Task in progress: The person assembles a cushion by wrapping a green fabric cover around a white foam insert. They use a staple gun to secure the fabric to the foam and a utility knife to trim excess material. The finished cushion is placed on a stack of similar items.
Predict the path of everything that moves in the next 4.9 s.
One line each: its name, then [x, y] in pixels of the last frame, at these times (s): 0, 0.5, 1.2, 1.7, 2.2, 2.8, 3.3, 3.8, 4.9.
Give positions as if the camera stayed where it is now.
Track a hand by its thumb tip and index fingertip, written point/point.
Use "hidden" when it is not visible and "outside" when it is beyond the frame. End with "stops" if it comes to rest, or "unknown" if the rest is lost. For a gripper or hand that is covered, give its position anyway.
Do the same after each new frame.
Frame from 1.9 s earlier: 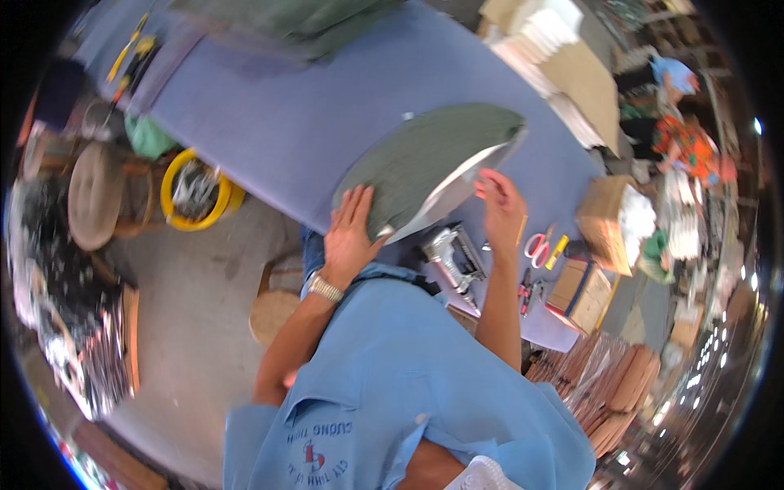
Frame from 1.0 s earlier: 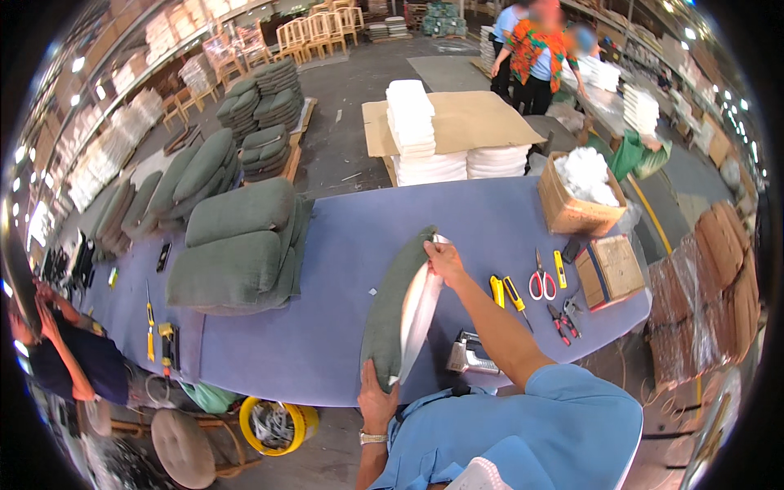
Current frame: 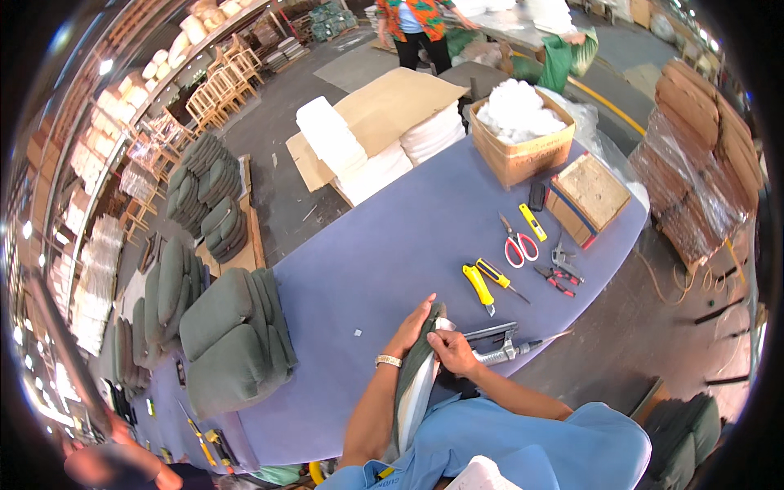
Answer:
green cushion with white backing: [418, 380] [415, 384] [433, 364] [433, 367] [422, 369] [420, 365] [421, 371] stops
silver pneumatic staple gun: [492, 345] [492, 345] [492, 348] [495, 345] [514, 338] [487, 355] [493, 357] [490, 365] [486, 359]
left hand: [424, 305]/[432, 298] [423, 339]/[420, 321] [452, 355]/[429, 331] [454, 354]/[429, 331] [453, 357]/[427, 331] [448, 360]/[424, 331] [453, 361]/[428, 331] [454, 365]/[429, 332] [455, 368]/[424, 345]
right hand: [428, 337]/[431, 352] [430, 344]/[430, 360] [473, 373]/[473, 360] [480, 365]/[471, 348] [504, 359]/[507, 347] [481, 373]/[479, 353] [486, 376]/[482, 358] [484, 383]/[479, 363] [477, 373]/[471, 347]

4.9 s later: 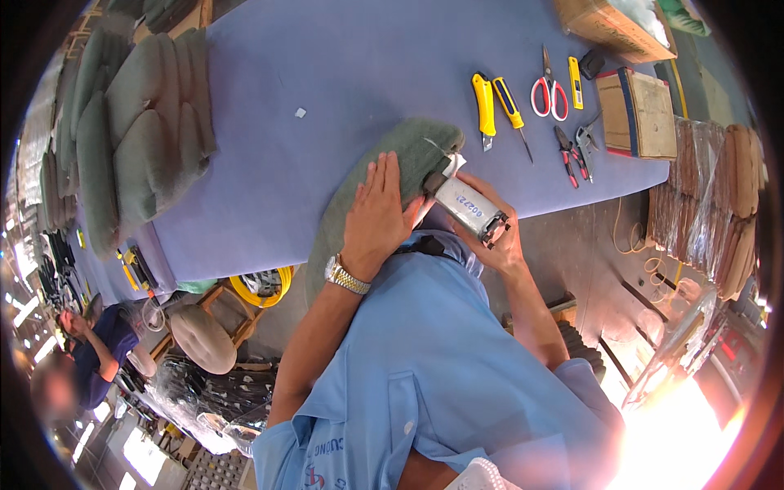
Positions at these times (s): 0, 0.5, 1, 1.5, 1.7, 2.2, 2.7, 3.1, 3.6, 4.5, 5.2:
green cushion with white backing: [374, 196] [377, 188] [377, 190] [374, 193] [373, 192] [375, 192] [376, 192] [378, 195] [361, 212] [362, 197] [365, 194]
silver pneumatic staple gun: [467, 207] [464, 219] [465, 219] [461, 221] [458, 230] [450, 229] [449, 240] [446, 221] [445, 182] [449, 192] [453, 207]
left hand: [422, 201]/[390, 154] [418, 202]/[386, 156] [412, 204]/[387, 153] [415, 208]/[391, 154] [411, 209]/[388, 154] [410, 210]/[386, 155] [411, 208]/[385, 154] [412, 211]/[397, 148] [367, 228]/[359, 186] [399, 198]/[365, 156] [399, 206]/[366, 161]
right hand: [450, 222]/[456, 185] [449, 233]/[452, 188] [448, 233]/[451, 190] [445, 236]/[444, 193] [444, 242]/[443, 200] [438, 243]/[438, 200] [436, 250]/[434, 208] [433, 236]/[429, 198] [433, 206]/[435, 173] [433, 214]/[431, 177] [439, 225]/[427, 185]

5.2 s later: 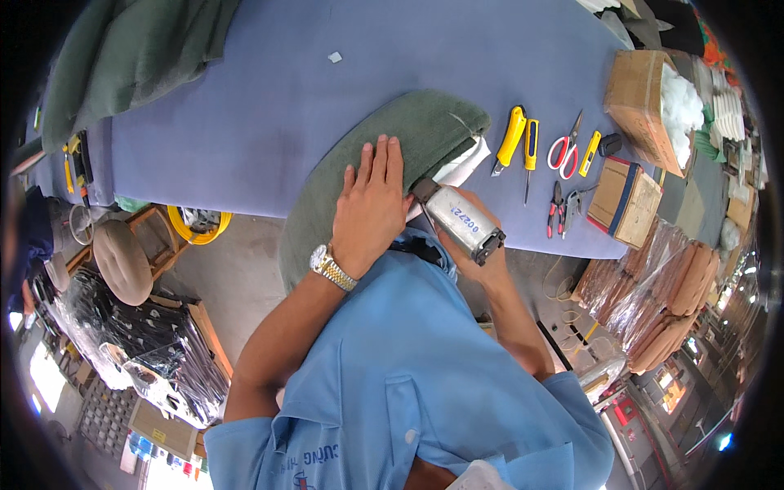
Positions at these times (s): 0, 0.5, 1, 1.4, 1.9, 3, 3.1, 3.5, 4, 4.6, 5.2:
green cushion with white backing: [374, 171] [375, 168] [373, 165] [367, 169] [372, 178] [370, 157] [371, 157] [373, 158] [380, 154] [382, 149] [373, 162]
silver pneumatic staple gun: [459, 220] [453, 230] [446, 231] [446, 237] [422, 205] [423, 215] [425, 219] [430, 223] [422, 236] [398, 229] [397, 216]
left hand: [401, 196]/[391, 139] [390, 198]/[389, 137] [390, 196]/[381, 131] [389, 196]/[388, 136] [368, 158]/[369, 114] [373, 194]/[344, 144] [371, 196]/[344, 145] [374, 203]/[351, 149] [372, 205]/[353, 151] [355, 200]/[343, 145] [353, 190]/[352, 139]
right hand: [438, 231]/[444, 190] [431, 242]/[439, 199] [427, 239]/[435, 199] [424, 250]/[430, 205] [407, 224]/[414, 186] [407, 230]/[415, 188] [408, 232]/[414, 190] [414, 238]/[413, 193] [414, 264]/[413, 204] [391, 250]/[392, 200] [386, 232]/[387, 193]

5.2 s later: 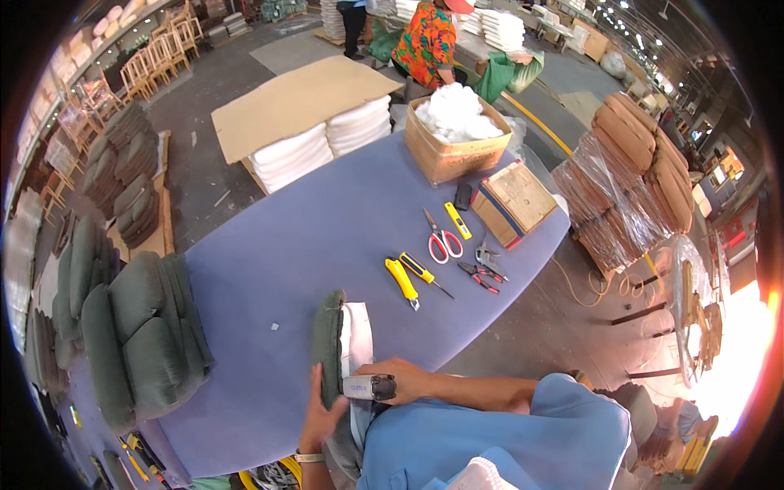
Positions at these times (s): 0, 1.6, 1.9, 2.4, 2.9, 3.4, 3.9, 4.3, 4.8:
green cushion with white backing: [337, 371] [334, 375] [334, 374] [335, 374] [340, 380] [329, 393] [339, 376] [332, 380] [332, 383]
silver pneumatic staple gun: [369, 387] [386, 395] [384, 392] [391, 400] [399, 384] [371, 376] [377, 363] [371, 375] [373, 388]
left hand: [337, 393]/[317, 368] [359, 410]/[319, 388] [361, 407]/[322, 384] [360, 407]/[320, 384] [358, 399]/[329, 380] [365, 411]/[332, 397] [329, 387]/[320, 375] [355, 395]/[320, 381] [359, 401]/[318, 398]
right hand: [372, 400]/[351, 380] [390, 407]/[365, 388] [385, 408]/[362, 387] [393, 413]/[369, 394] [403, 402]/[384, 382] [373, 391]/[357, 374] [383, 379]/[372, 358] [372, 390]/[357, 374] [372, 401]/[358, 383]

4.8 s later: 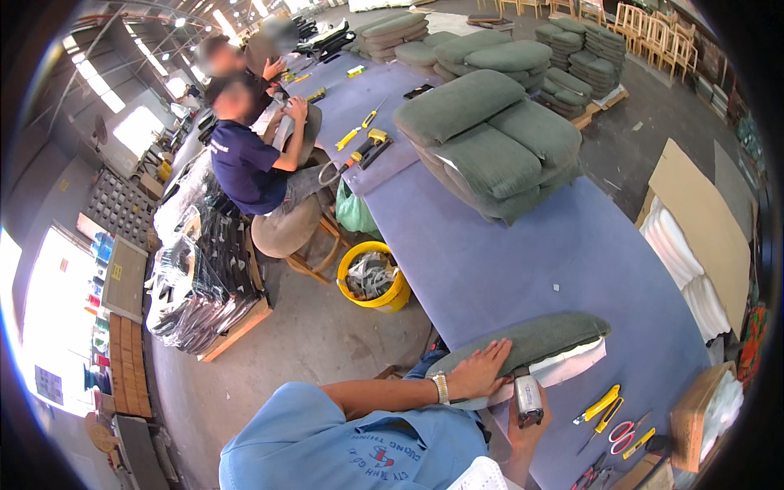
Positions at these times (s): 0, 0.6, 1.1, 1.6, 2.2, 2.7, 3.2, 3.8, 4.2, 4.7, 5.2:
silver pneumatic staple gun: [527, 397] [522, 408] [524, 407] [518, 405] [512, 411] [512, 408] [509, 409] [506, 411] [498, 420] [506, 416] [508, 415]
left hand: [505, 381]/[508, 341] [498, 383]/[508, 341] [493, 385]/[510, 343] [489, 386]/[509, 343] [492, 385]/[510, 344] [494, 347]/[501, 332] [484, 393]/[500, 347] [476, 395]/[495, 350] [477, 392]/[497, 348] [480, 397]/[500, 353] [486, 393]/[505, 352]
right hand: [514, 397]/[530, 381] [506, 414]/[527, 388] [509, 418]/[527, 386] [529, 419]/[518, 389] [517, 425]/[513, 393] [517, 426]/[512, 391] [503, 421]/[513, 390] [512, 426]/[506, 393] [499, 438]/[505, 401] [492, 413]/[508, 396] [489, 412]/[503, 396]

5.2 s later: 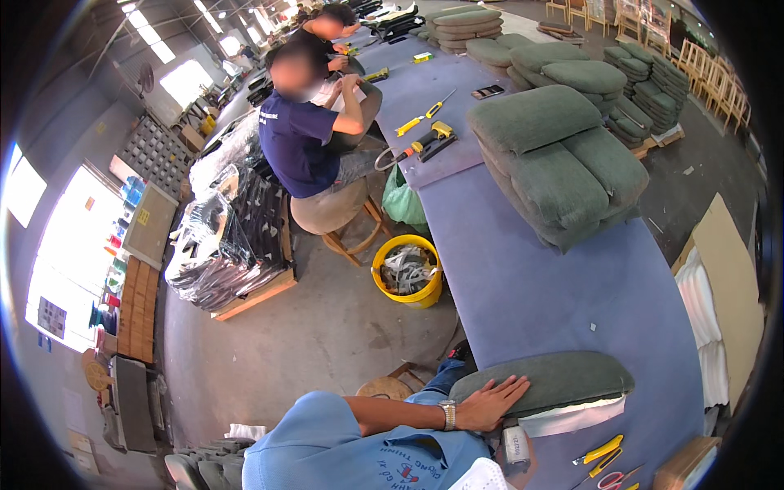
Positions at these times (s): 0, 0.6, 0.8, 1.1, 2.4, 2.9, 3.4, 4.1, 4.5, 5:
green cushion with white backing: [545, 390] [549, 391] [551, 387] [554, 367] [549, 369] [550, 377] stops
silver pneumatic staple gun: [516, 446] [512, 441] [510, 433] [519, 426] [521, 432] [517, 433] [507, 440] [499, 445] [495, 448] [498, 442]
left hand: [498, 419]/[527, 382] [487, 424]/[524, 379] [487, 417]/[512, 373] [499, 409]/[512, 366] [498, 416]/[510, 373] [493, 421]/[509, 372] [488, 419]/[504, 370] [481, 417]/[502, 372] stops
right hand: [499, 440]/[516, 426] [497, 440]/[512, 428] [495, 438]/[515, 421] [507, 432]/[524, 410] [507, 439]/[522, 417] [504, 434]/[519, 417] [493, 445]/[517, 415] [486, 448]/[511, 417] [481, 454]/[507, 421] [486, 444]/[507, 418]

